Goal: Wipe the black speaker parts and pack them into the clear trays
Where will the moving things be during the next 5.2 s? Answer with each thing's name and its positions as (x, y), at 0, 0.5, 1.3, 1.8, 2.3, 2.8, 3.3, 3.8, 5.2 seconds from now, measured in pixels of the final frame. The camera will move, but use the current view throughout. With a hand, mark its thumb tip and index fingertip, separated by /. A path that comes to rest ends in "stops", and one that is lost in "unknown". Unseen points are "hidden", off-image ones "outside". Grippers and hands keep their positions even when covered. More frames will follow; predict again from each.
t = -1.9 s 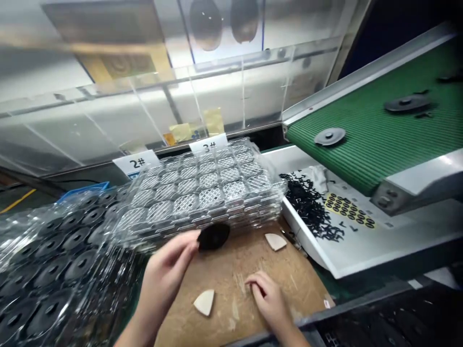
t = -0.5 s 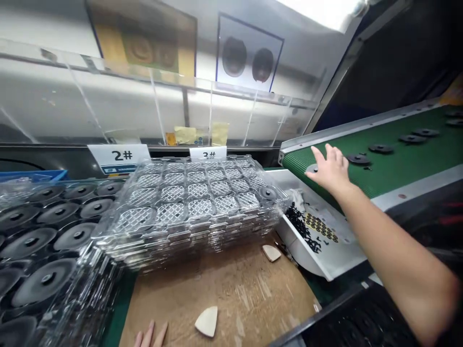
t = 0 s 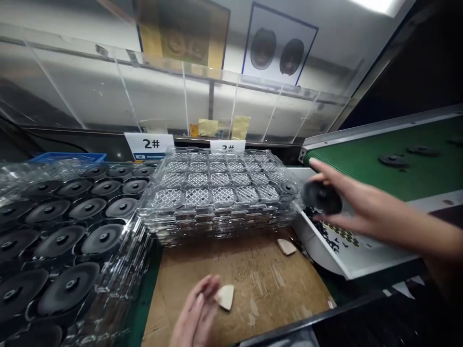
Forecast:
black oval speaker part: (322, 198) (248, 316) outside (190, 303) (199, 291) (224, 292) (249, 290) hidden (272, 341)
white triangular sponge: (225, 297) (225, 297) (225, 297) (219, 299) (224, 306) (211, 273) (258, 319) outside hidden
left hand: (205, 287)/(221, 275) (231, 293)/(246, 278) outside/(250, 329) (178, 323)/(185, 295) (188, 308)/(194, 283) (226, 300)/(223, 278) (241, 311)/(232, 281) (256, 318)/outside (261, 320)/(263, 309)
right hand: (316, 214)/(311, 166) (278, 336)/(278, 275) outside/(219, 318) (223, 300)/(216, 286) (226, 300)/(220, 302) (232, 296)/(217, 283) (262, 321)/(249, 319) outside (273, 331)/(257, 342)

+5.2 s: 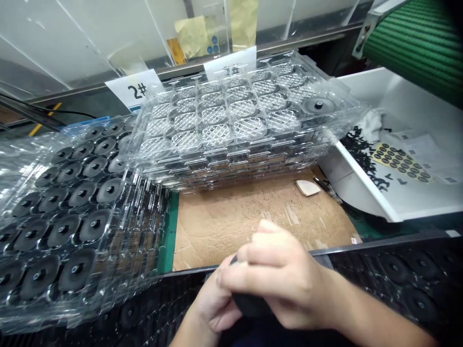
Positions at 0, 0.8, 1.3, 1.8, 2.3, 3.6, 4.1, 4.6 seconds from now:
black oval speaker part: (247, 289) (231, 243) (238, 253) (243, 269) (233, 249) (227, 253) (236, 265) (241, 271)
white triangular sponge: hidden (220, 253) (255, 245) (260, 235) (263, 230) (212, 273) (252, 261) (232, 249)
left hand: (251, 259)/(257, 248) (224, 248)/(223, 223) (230, 253)/(227, 221) (238, 257)/(247, 233) (214, 254)/(235, 227) (222, 258)/(225, 230) (235, 280)/(229, 235) (242, 267)/(244, 236)
right hand: (253, 278)/(234, 283) (240, 263)/(222, 256) (261, 253)/(244, 249) (247, 252)/(226, 254) (269, 231)/(261, 226) (228, 281)/(209, 273) (261, 263)/(243, 257) (244, 258)/(222, 262)

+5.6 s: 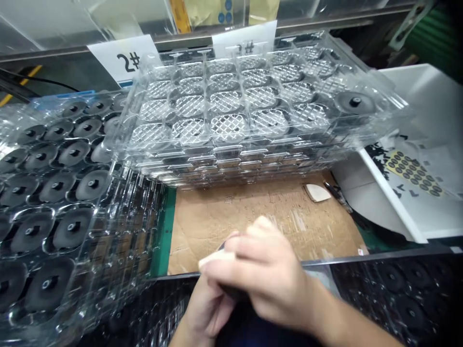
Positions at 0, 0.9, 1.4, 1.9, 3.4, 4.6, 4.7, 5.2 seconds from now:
black oval speaker part: (231, 280) (228, 220) (231, 211) (224, 218) (276, 325) (298, 292) stops
white triangular sponge: (213, 259) (230, 228) (246, 210) (213, 220) (264, 223) stops
left hand: (227, 265)/(235, 234) (226, 215)/(225, 203) (219, 203)/(225, 191) (221, 213)/(232, 204) outside/(250, 242) (309, 312)/(339, 304) (308, 307)/(367, 330) (310, 303)/(347, 303)
right hand: (239, 253)/(218, 257) (227, 213)/(212, 213) (246, 201)/(233, 196) (221, 203)/(208, 210) outside/(295, 343) (333, 311)/(334, 306) (330, 309)/(338, 312) (330, 305)/(333, 300)

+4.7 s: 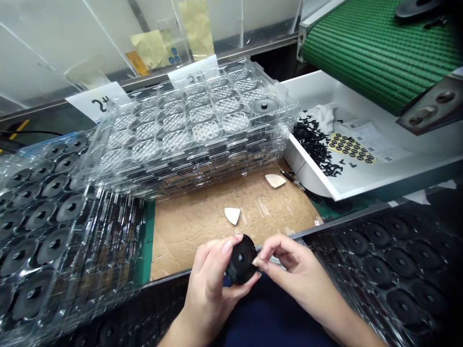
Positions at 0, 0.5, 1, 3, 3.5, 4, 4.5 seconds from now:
black oval speaker part: (241, 258) (242, 257) (240, 255) outside hidden hidden hidden
black oval speaker part: (421, 6) (421, 6) (421, 6) (421, 6) (421, 6) outside (208, 230)
left hand: (246, 266)/(231, 247) (248, 263)/(229, 238) (245, 263)/(227, 238) unknown
right hand: (258, 262)/(261, 261) (257, 258)/(263, 256) (257, 258)/(262, 259) outside (405, 80)/(386, 64) outside (195, 252)/(187, 210)

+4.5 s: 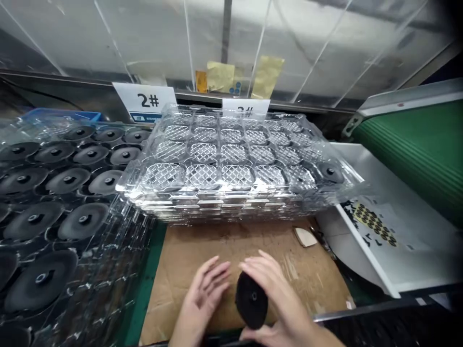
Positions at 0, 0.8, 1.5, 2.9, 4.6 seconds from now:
black oval speaker part: (252, 299) (214, 289) (232, 325) outside outside
white triangular sponge: (259, 269) (259, 268) outside (280, 280) hidden
left hand: (214, 288)/(216, 262) (203, 291)/(213, 270) (243, 332)/(234, 285) outside/(260, 325) outside/(253, 309)
right hand: (244, 338)/(244, 270) (259, 281)/(259, 260) outside (283, 296)/(270, 282) outside

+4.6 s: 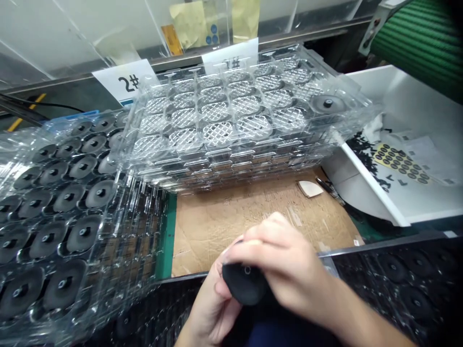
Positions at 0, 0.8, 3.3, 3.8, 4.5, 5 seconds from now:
black oval speaker part: (245, 278) (239, 287) hidden hidden (290, 241) (246, 265)
left hand: (229, 279)/(241, 243) (208, 259)/(263, 275) unknown
right hand: (254, 263)/(231, 267) (251, 249)/(232, 247) (380, 160)/(374, 154) (349, 134)/(362, 120) (293, 273)/(295, 212) (262, 285)/(251, 277)

